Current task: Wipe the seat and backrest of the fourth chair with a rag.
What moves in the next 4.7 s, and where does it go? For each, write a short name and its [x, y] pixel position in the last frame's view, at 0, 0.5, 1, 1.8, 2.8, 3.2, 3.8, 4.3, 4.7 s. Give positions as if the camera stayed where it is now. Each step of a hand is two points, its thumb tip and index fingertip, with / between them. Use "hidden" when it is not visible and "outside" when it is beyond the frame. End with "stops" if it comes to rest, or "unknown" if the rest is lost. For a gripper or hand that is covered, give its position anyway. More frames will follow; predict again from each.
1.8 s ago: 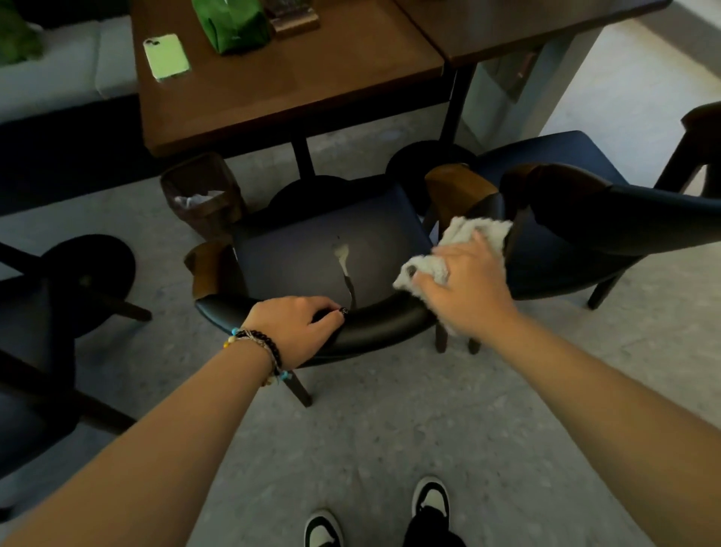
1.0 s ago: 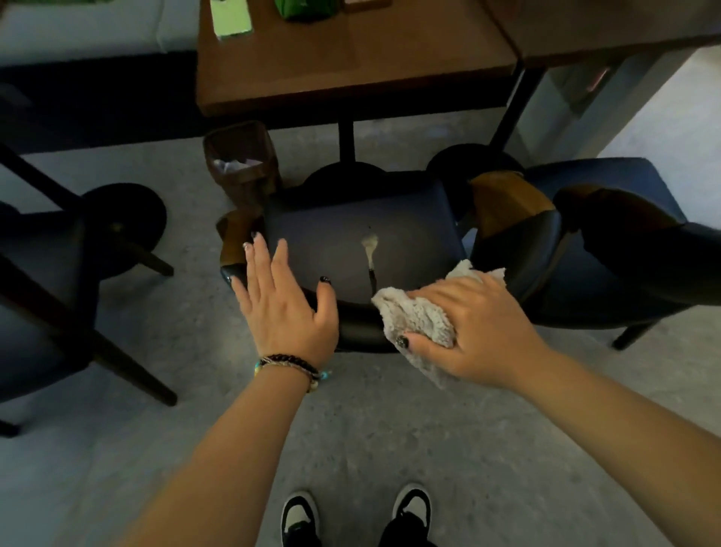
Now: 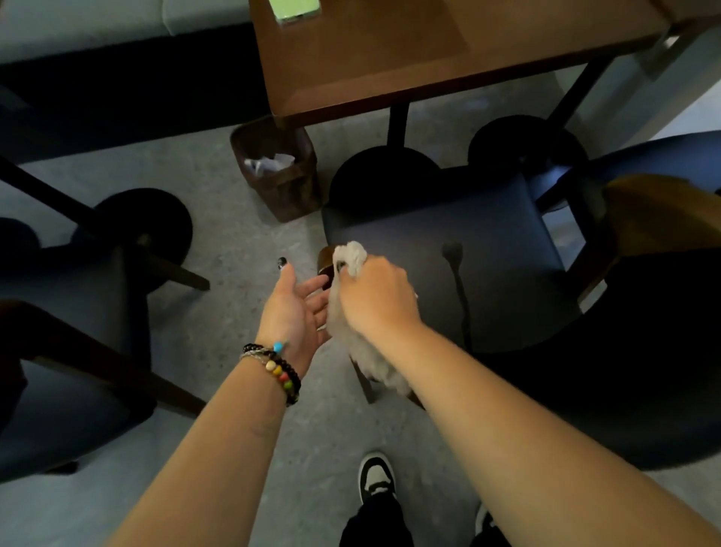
light gray fluffy rag: [354, 316] [377, 289] [420, 336] [435, 372] [443, 345] [418, 320] [640, 264] [566, 310] [521, 360]
left hand: [290, 263]/[333, 278] [349, 267]/[318, 269] [366, 280]/[355, 287] [359, 277]/[363, 288] [358, 280]/[365, 292] [381, 292]/[331, 250] [516, 363]/[479, 354] [490, 355]/[464, 351] [484, 353]/[462, 350]
right hand: [342, 263]/[349, 267] [364, 258]/[361, 270] [381, 311]/[391, 319] [408, 326]/[405, 337] [428, 337]/[415, 335] [404, 323]/[387, 322] [611, 289]/[602, 281] [573, 323]/[562, 307] [535, 364]/[511, 366]

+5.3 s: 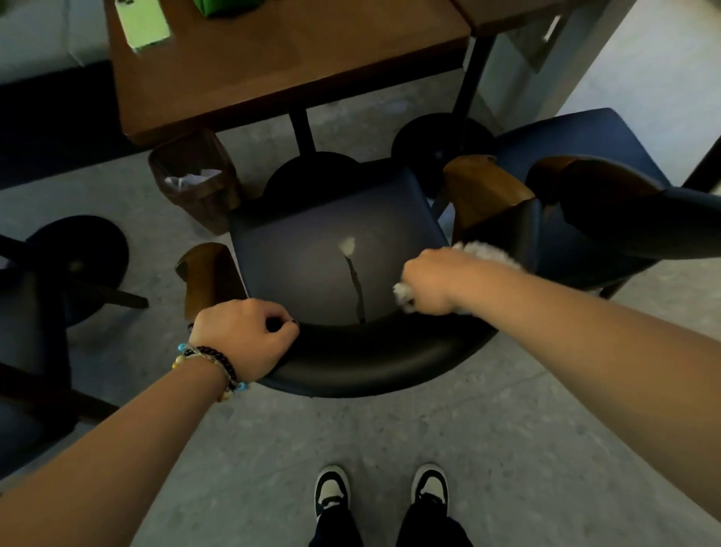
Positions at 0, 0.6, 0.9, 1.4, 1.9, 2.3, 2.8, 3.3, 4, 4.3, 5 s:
light gray fluffy rag: [462, 265] [411, 293] [372, 327] [370, 341] [328, 332] [329, 372] [351, 374] [253, 386] [258, 372] [265, 359] [272, 354]
left hand: [295, 312]/[293, 321] [294, 313]/[287, 325] [277, 308]/[263, 334] [264, 307]/[263, 331] [242, 339]/[264, 338] [230, 395]/[225, 373] [240, 359]/[248, 337] [222, 343]/[255, 317] [214, 345]/[263, 321] [216, 351]/[263, 320] [215, 351]/[265, 329]
right hand: [408, 302]/[409, 292] [372, 316]/[380, 317] [322, 344]/[330, 339] [316, 341]/[333, 345] [300, 341]/[320, 330] [272, 381]/[276, 359] [291, 386]/[302, 360] [224, 401]/[201, 381] [215, 387]/[194, 355] [235, 384]/[223, 350] [242, 376]/[230, 351]

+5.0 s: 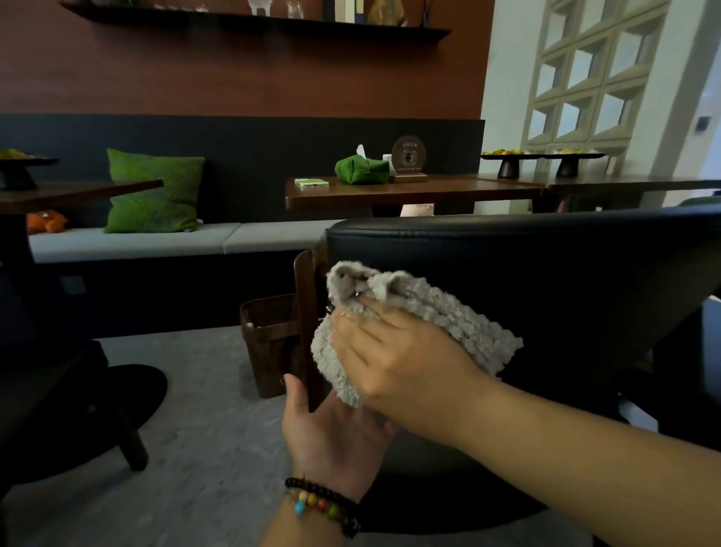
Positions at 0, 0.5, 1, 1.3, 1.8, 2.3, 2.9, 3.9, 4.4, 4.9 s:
light gray fluffy rag: [406, 324] [405, 335] [427, 355] [380, 304] [333, 300] [327, 294] [394, 297] [415, 294] [481, 290] [688, 284]
left hand: [295, 368]/[372, 350] [289, 365]/[368, 354] [311, 357]/[375, 348] [301, 358]/[349, 347] [253, 388]/[292, 374] [271, 389]/[309, 378] [305, 358]/[360, 347] [314, 353]/[364, 340] [394, 350]/[421, 336] [419, 348]/[471, 355]
right hand: [355, 349]/[341, 324] [359, 366]/[347, 344] [384, 374]/[369, 356] [334, 324]/[326, 309] [284, 317]/[286, 299] [274, 326]/[271, 317] [354, 343]/[336, 318] [369, 316]/[351, 288] [430, 309]/[407, 276] [626, 301]/[682, 247]

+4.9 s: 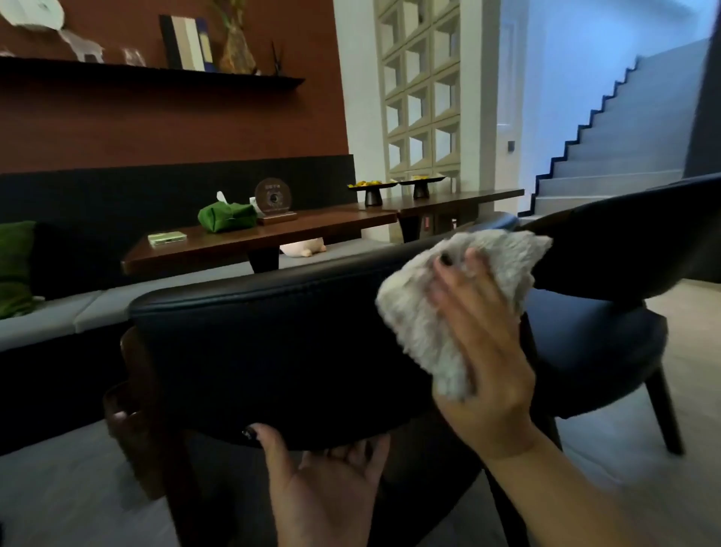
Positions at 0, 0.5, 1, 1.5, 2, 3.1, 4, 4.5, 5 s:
light gray fluffy rag: [456, 299] [519, 266] [527, 251] [495, 345] [423, 424] [351, 389] [386, 406] [383, 367] [473, 345]
left hand: [263, 411]/[337, 394] [268, 419]/[336, 401] [270, 419]/[336, 401] [266, 420]/[329, 398] [270, 418]/[353, 408] [273, 412]/[339, 396] [250, 431]/[334, 411] [241, 429]/[327, 409] [262, 416]/[324, 397]
right hand: [423, 321]/[443, 270] [519, 249]/[507, 241] [515, 228]/[512, 221] [493, 324]/[478, 317] [453, 393]/[464, 375] [326, 410]/[305, 388] [357, 435]/[342, 424] [356, 400]/[337, 375] [465, 340]/[493, 303]

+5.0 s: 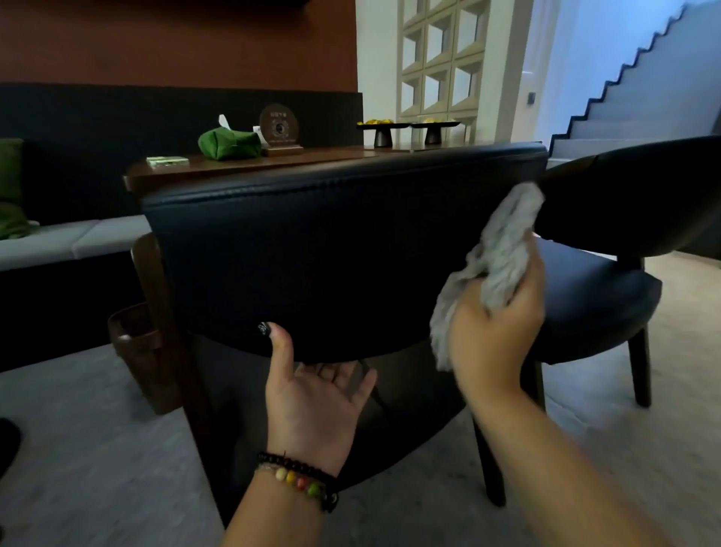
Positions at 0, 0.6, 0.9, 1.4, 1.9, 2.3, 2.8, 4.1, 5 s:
light gray fluffy rag: [487, 271] [344, 460] [297, 424] [365, 381] [398, 377] [414, 380] [388, 395] [484, 373] [407, 442]
left hand: [276, 323]/[333, 316] [207, 397]/[252, 388] [145, 426]/[187, 418] [240, 403]/[281, 404] [266, 388]/[295, 389] [326, 451]/[327, 396] [332, 461]/[329, 399] stops
right hand: [480, 265]/[512, 231] [358, 466]/[342, 428] [233, 451]/[244, 405] [368, 406]/[355, 385] [387, 403]/[377, 387] [389, 399]/[382, 366] [367, 416]/[354, 396] [487, 347]/[491, 343] [423, 415]/[431, 396]

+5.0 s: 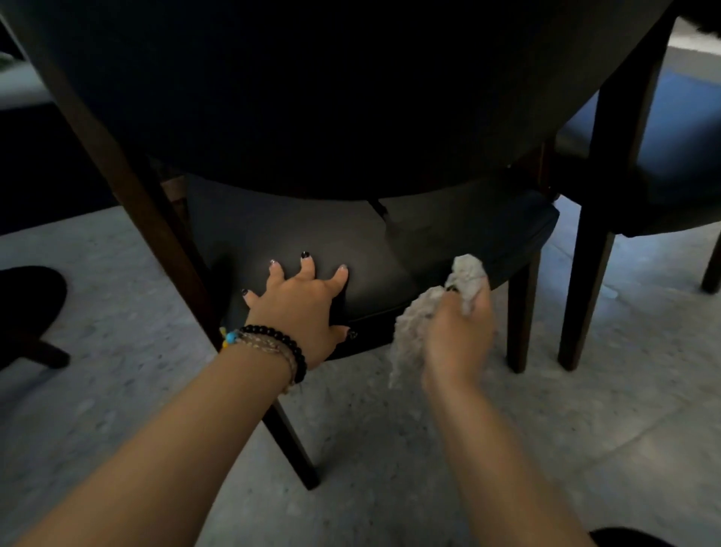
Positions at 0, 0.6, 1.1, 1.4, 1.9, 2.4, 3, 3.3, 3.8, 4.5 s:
light gray fluffy rag: [434, 312] [337, 402] [299, 348] [476, 285] [437, 220] [343, 270] [170, 281] [221, 266] [151, 161] [203, 276]
left hand: [348, 326]/[344, 259] [225, 309]/[248, 278] [226, 337]/[261, 276] [248, 353]/[257, 278] [240, 349]/[242, 266] [121, 249]/[114, 219] outside outside outside [98, 205]/[160, 213]
right hand: [458, 284]/[471, 262] [365, 369]/[382, 341] [328, 345]/[304, 323] [477, 279]/[504, 244] [404, 241]/[402, 203] [330, 267]/[320, 242] [165, 301]/[155, 245] [188, 315]/[186, 304] [118, 231]/[115, 200] [170, 301]/[169, 284]

